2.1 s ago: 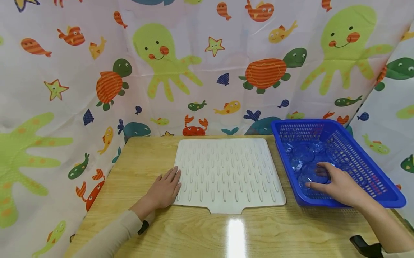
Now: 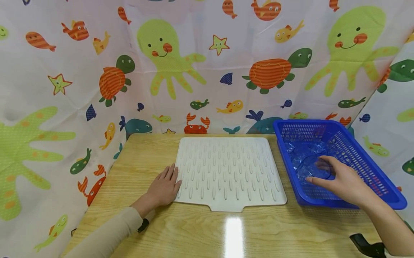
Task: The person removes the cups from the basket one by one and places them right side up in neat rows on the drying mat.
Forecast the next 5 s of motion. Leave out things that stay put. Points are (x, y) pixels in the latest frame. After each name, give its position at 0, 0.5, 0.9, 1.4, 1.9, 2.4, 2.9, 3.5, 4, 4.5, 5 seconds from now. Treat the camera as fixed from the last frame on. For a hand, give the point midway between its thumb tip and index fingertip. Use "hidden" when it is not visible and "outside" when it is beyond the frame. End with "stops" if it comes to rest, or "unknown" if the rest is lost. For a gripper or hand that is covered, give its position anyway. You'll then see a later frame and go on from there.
clear glass cup: (313, 171) (313, 169) (313, 165) (310, 159) (308, 155) (306, 151) (300, 146) (295, 142) (291, 140) (286, 137) (282, 135)

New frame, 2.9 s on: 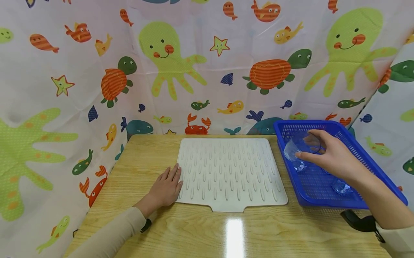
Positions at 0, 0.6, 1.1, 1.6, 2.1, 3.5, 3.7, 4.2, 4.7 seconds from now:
clear glass cup: (301, 146) (295, 142) (291, 140) (287, 137) (283, 135) (269, 130) (267, 130) (259, 129) (252, 128)
right hand: (301, 142) (296, 137) (290, 135) (286, 131) (283, 128) (269, 124) (266, 124) (260, 123) (253, 122)

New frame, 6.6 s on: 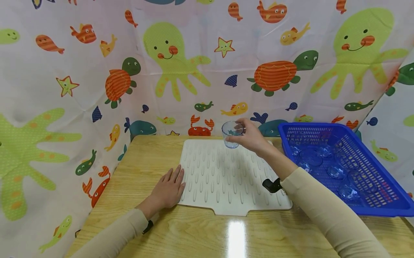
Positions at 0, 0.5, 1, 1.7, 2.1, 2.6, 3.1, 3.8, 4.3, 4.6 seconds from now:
clear glass cup: (232, 134) (227, 135) (225, 136) (219, 138) (213, 141) (209, 144) stops
right hand: (232, 130) (228, 130) (226, 131) (220, 134) (214, 136) (210, 139) (209, 140) (211, 139) (217, 140) (220, 142)

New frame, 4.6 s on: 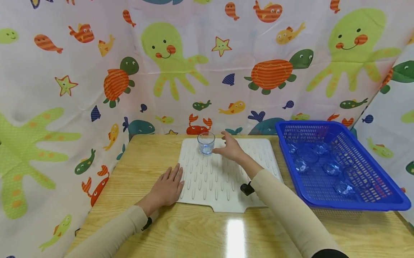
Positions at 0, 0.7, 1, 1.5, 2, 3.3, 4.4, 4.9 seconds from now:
right hand: (218, 140) (221, 144) (221, 144) (226, 145) (239, 148) (280, 157) (338, 161) (358, 165)

